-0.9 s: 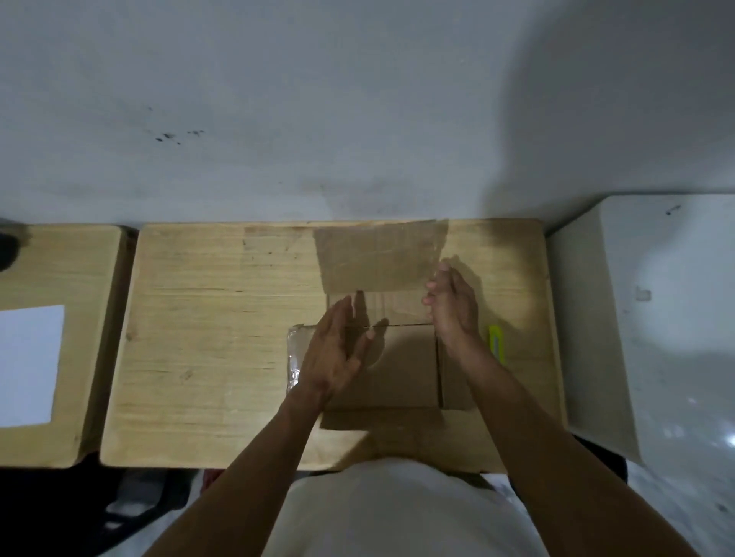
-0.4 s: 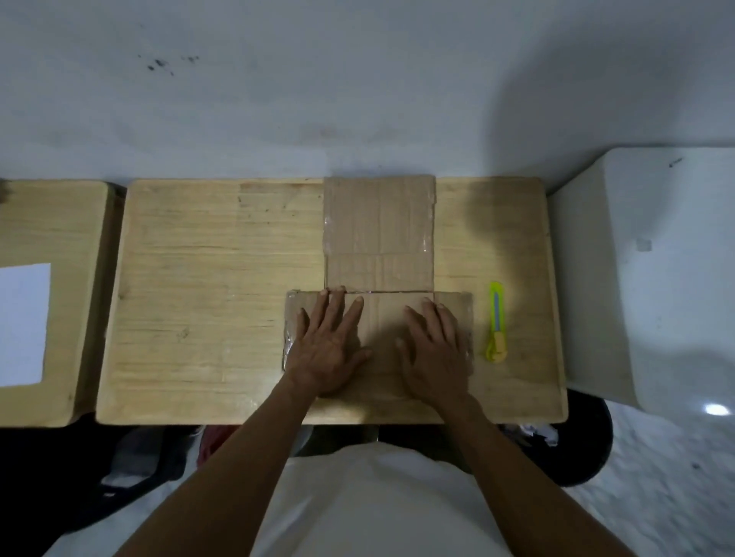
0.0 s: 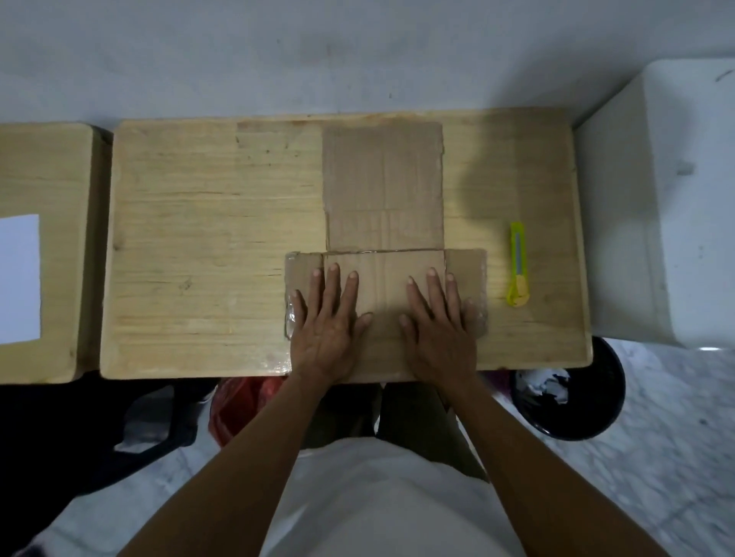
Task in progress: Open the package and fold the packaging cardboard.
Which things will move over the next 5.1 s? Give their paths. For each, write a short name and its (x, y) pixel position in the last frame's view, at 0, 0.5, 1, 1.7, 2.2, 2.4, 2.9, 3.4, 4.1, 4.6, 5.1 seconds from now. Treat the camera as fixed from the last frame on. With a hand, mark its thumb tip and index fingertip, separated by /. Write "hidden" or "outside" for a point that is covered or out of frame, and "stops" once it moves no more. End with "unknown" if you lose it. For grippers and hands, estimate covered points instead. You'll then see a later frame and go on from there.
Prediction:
brown taped cardboard packaging: (385, 255) (383, 255) (384, 256) (385, 256) (383, 252) (383, 251) (384, 251) (386, 249) (388, 300) (392, 315) (390, 318)
left hand: (370, 314)/(350, 271) (367, 316)/(346, 275) (351, 286)/(327, 249) (307, 268)/(270, 259) (344, 265)/(344, 249) (349, 272)/(344, 254) (350, 258)/(318, 223) (344, 245)/(340, 222) (337, 219)/(352, 255) (363, 277)/(357, 278) (366, 273)/(362, 256)
right hand: (405, 315)/(415, 281) (404, 319)/(417, 282) (423, 288)/(441, 250) (481, 262)/(504, 247) (430, 266)/(429, 249) (422, 270)/(424, 252) (419, 238)/(442, 215) (431, 224)/(447, 210) (433, 241)/(424, 233) (418, 272)/(420, 243) (403, 294)/(418, 246)

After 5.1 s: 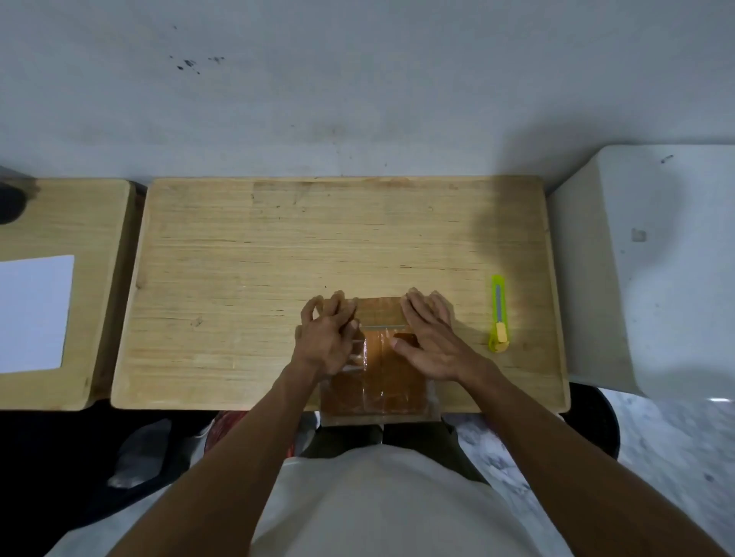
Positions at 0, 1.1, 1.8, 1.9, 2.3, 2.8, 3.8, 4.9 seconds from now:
brown taped cardboard packaging: (379, 359) (375, 312) (373, 311) (373, 313) (375, 319) (375, 318) (485, 398) (643, 519)
left hand: (358, 318)/(356, 301) (358, 296)/(344, 266) (361, 297)/(344, 266) (360, 297)/(344, 265) (359, 300)/(333, 276) (354, 279)/(331, 248) (489, 379)/(478, 323) (638, 486)/(651, 462)
right hand: (390, 338)/(406, 295) (385, 296)/(404, 263) (384, 298)/(405, 264) (384, 297)/(405, 263) (386, 301)/(413, 277) (397, 285)/(436, 261) (538, 400)/(579, 381) (698, 548)/(718, 542)

